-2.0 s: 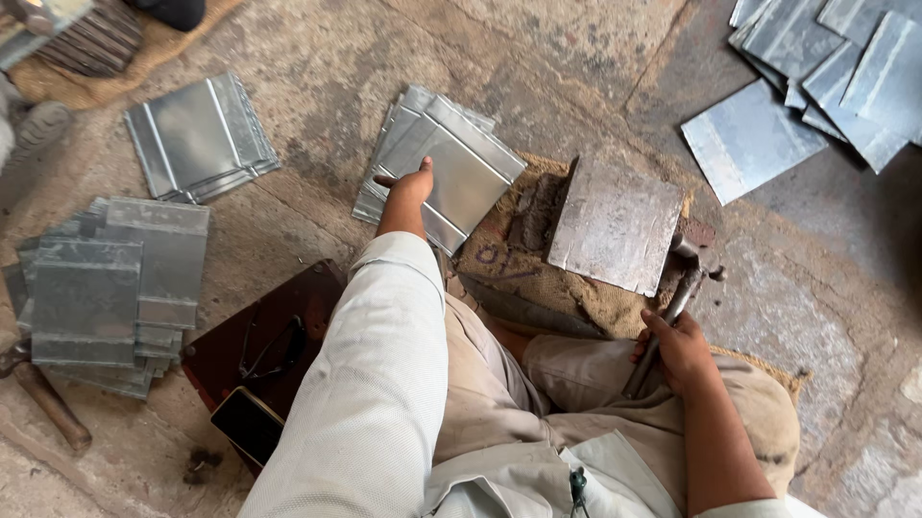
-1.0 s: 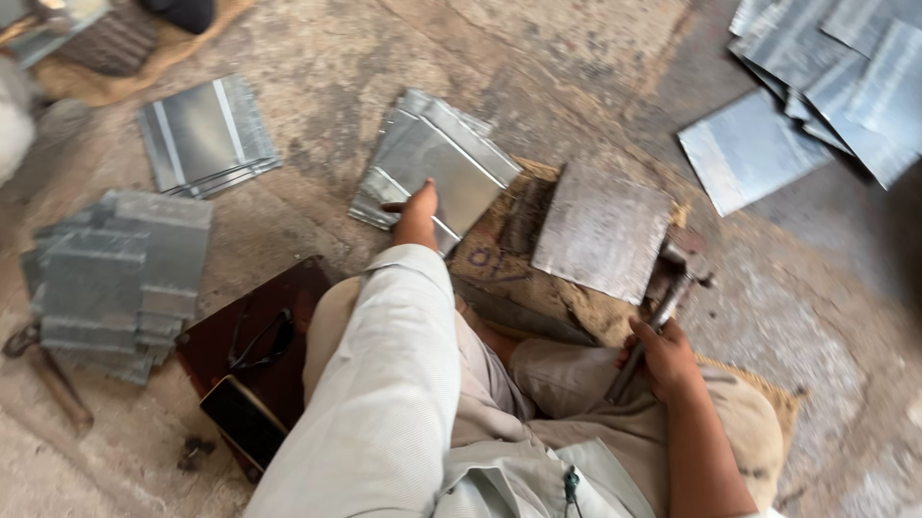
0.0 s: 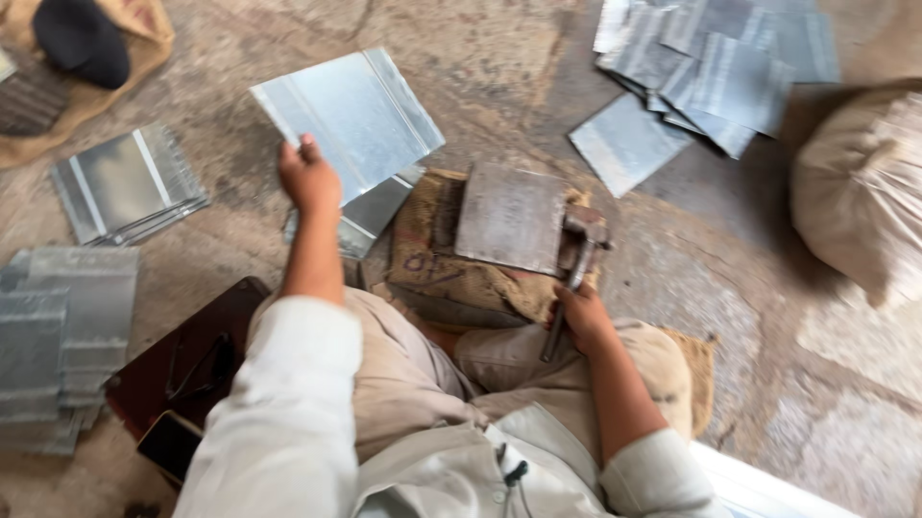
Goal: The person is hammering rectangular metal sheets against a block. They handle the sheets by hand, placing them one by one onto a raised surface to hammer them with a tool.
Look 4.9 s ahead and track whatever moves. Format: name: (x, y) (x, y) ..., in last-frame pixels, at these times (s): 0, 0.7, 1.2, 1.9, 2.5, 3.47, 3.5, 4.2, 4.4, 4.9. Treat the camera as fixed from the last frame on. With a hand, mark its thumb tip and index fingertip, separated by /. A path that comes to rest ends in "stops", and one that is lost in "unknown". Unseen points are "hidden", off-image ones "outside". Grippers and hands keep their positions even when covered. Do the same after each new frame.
ridged metal sheet: (347, 125) (483, 234) (483, 234) (473, 220) (475, 217) (471, 221) stops
metal hammer: (575, 281) (575, 285) (574, 283) (919, 466) (755, 174) (601, 223) (576, 224) (577, 228) (551, 205) (556, 228)
left hand: (307, 135)/(305, 138) (411, 233)/(406, 187) (431, 227)/(414, 224) (437, 211)/(400, 204) (440, 211)/(403, 201) (436, 212)/(401, 201) stops
right hand: (554, 284)/(558, 287) (563, 286)/(565, 288) (562, 283)/(564, 284) (759, 316)/(777, 302) (658, 240)/(662, 235) (588, 253)/(577, 248) (570, 247)/(562, 247) (567, 252)/(564, 245) (561, 239)/(560, 229) (559, 252)/(549, 261)

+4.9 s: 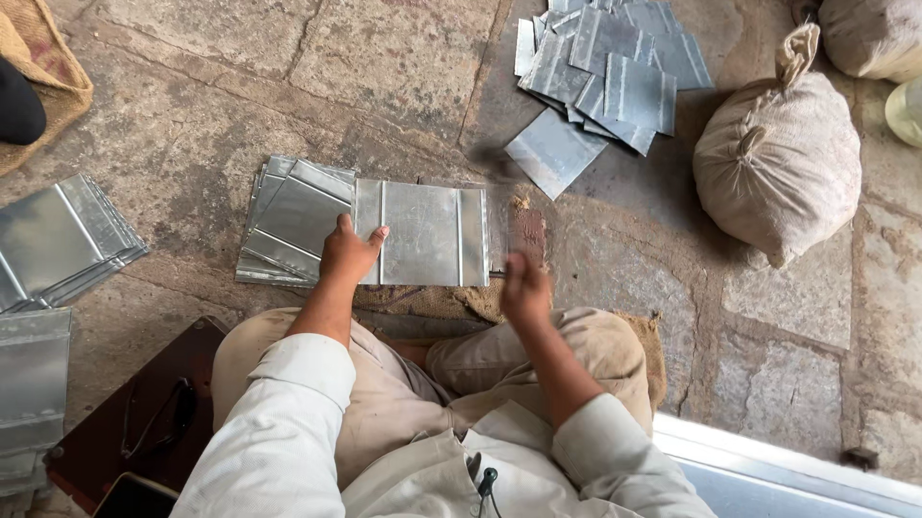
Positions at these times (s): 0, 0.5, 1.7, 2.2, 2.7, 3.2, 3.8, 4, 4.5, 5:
metal hammer: (506, 227) (670, 124) (514, 181) (480, 238) (756, 182) (573, 130) (496, 214) (629, 117) (503, 223) (508, 255)
left hand: (386, 231)/(350, 225) (383, 229)/(347, 227) (370, 226)/(343, 217) (368, 225)/(342, 217) (362, 221)/(341, 214) stops
right hand: (512, 249)/(504, 260) (617, 208)/(602, 182) (528, 229)/(528, 216) (488, 267)/(491, 273) (636, 248)/(623, 217) (571, 201)/(563, 209) (510, 256)/(505, 256) (611, 225)/(595, 210) (511, 265)/(512, 266) (507, 288)/(507, 282)

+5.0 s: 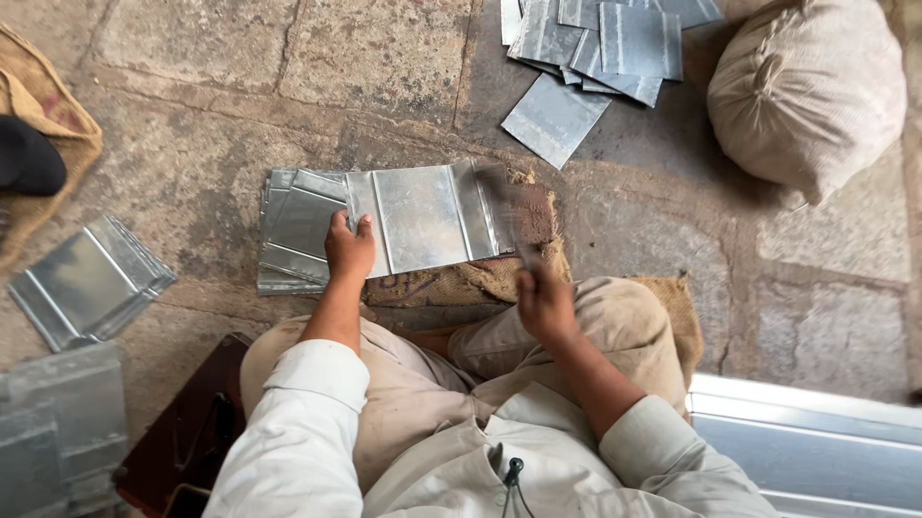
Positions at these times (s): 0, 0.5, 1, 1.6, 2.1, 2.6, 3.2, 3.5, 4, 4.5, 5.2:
ridged metal sheet: (421, 219) (417, 210) (414, 211) (406, 210) (411, 206) (410, 207) (406, 203) (408, 205) (405, 207) (401, 206) (398, 201)
metal hammer: (516, 233) (737, 135) (531, 157) (490, 224) (565, 226) (707, 111) (552, 132) (645, 227) (623, 95) (492, 230) (500, 242)
left hand: (367, 217)/(352, 216) (360, 211)/(349, 211) (357, 210)/(346, 211) (352, 212)/(344, 216) (353, 212)/(346, 215) (351, 211)/(343, 214) (347, 209)/(344, 214) (350, 210)/(346, 214) (346, 210)/(341, 214) stops
right hand: (519, 266)/(519, 260) (637, 211)/(629, 182) (546, 208)/(546, 201) (512, 253)/(517, 244) (537, 255)/(535, 254) (654, 196)/(635, 166) (560, 203)/(554, 207) (579, 264)/(573, 232) (614, 201)/(599, 191) (516, 263)/(523, 251) (518, 274)/(524, 264)

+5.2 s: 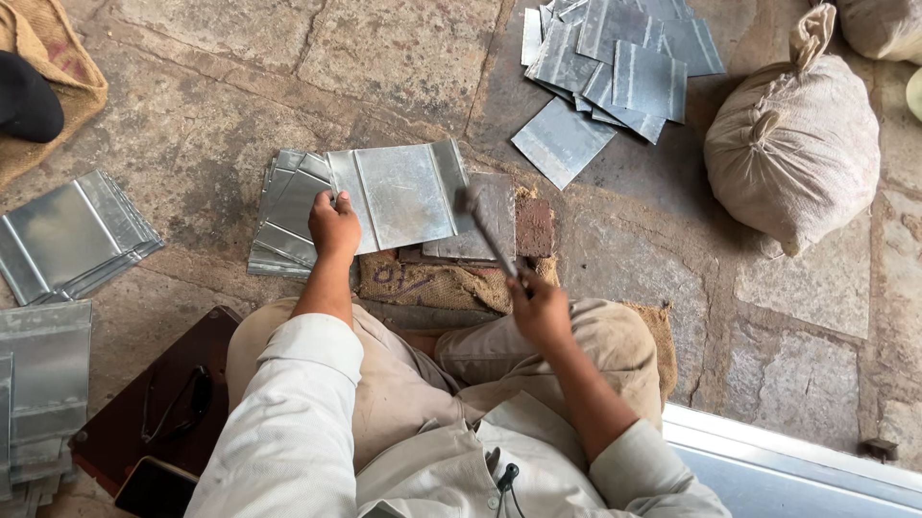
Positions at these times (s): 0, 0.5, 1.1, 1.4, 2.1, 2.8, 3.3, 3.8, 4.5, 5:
ridged metal sheet: (401, 196) (405, 199) (402, 196) (397, 189) (410, 200) (412, 201) (410, 206) (415, 204) (413, 213) (410, 204)
metal hammer: (497, 250) (559, 262) (562, 261) (498, 253) (599, 236) (544, 229) (498, 268) (514, 260) (519, 255) (509, 259)
left hand: (343, 192)/(338, 196) (346, 196)/(340, 199) (346, 193)/(340, 197) (342, 191)/(338, 195) (358, 195)/(346, 196) (371, 202)/(349, 179) (370, 203)/(338, 166) (374, 203)/(340, 168) (370, 202)/(342, 166) (367, 197)/(335, 163)
right hand: (511, 284)/(516, 275) (547, 288)/(546, 275) (545, 296)/(541, 281) (513, 295)/(517, 291) (566, 268)/(558, 279) (534, 233)/(532, 238) (493, 267)/(501, 247) (505, 267)/(503, 260) (511, 262)/(518, 257) (504, 264)/(508, 254)

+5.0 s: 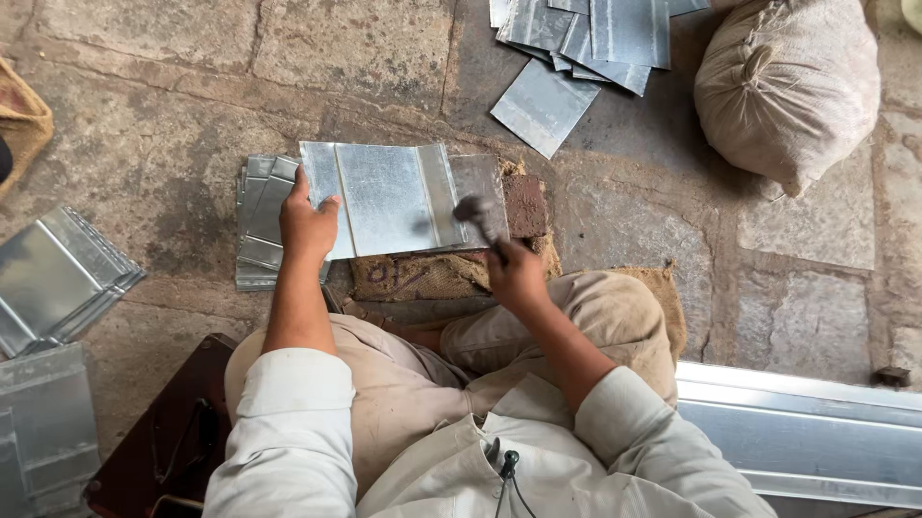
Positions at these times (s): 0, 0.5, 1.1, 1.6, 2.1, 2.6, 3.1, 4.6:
metal hammer: (493, 243) (516, 219) (520, 207) (560, 164) (528, 132) (501, 164) (502, 203) (526, 145)
right hand: (488, 249)/(491, 238) (508, 219)/(509, 219) (506, 216)/(506, 216) (547, 180)/(547, 175) (519, 152)/(526, 142) (495, 179)/(506, 151) (492, 203)/(503, 204) (515, 165)/(516, 145)

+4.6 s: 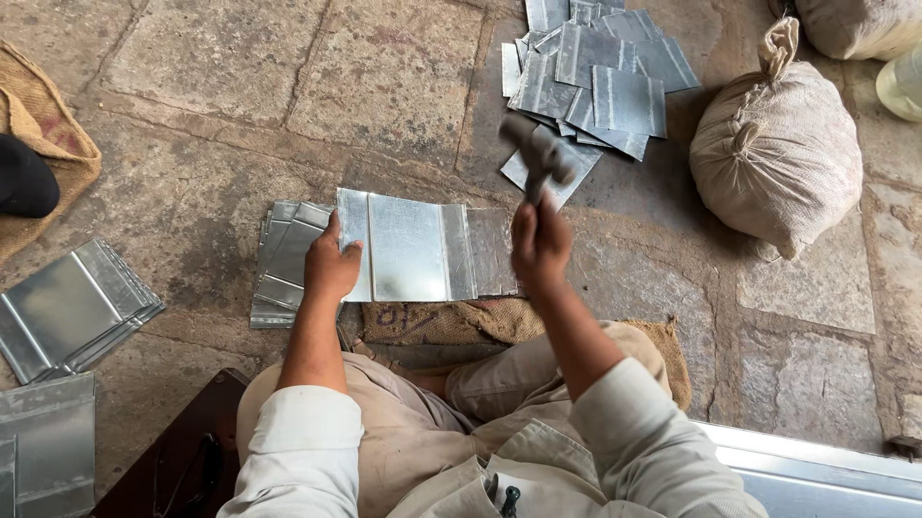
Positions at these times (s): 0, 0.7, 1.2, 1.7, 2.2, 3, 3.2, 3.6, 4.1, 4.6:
ridged metal sheet: (406, 249) (407, 251) (405, 251) (405, 250) (403, 244) (398, 240) (397, 240) (396, 246) (398, 244) (430, 251)
metal hammer: (536, 194) (495, 244) (509, 241) (497, 261) (506, 259) (503, 270) (498, 275) (513, 287) (543, 300) (531, 301)
left hand: (358, 242)/(332, 209) (358, 247)/(334, 215) (356, 243)/(332, 211) (355, 245)/(332, 216) (354, 240)/(331, 209) (348, 233)/(334, 201) (349, 235)/(332, 205) (346, 242)/(336, 221) (352, 239)/(336, 229) (364, 273)/(377, 248)
right hand: (526, 212)/(527, 194) (492, 247)/(491, 239) (505, 245)/(507, 244) (496, 260)/(497, 257) (504, 262)/(501, 258) (503, 274)/(509, 264) (499, 280)/(503, 277) (509, 295)/(514, 285) (536, 280)/(537, 290) (534, 279)/(531, 286)

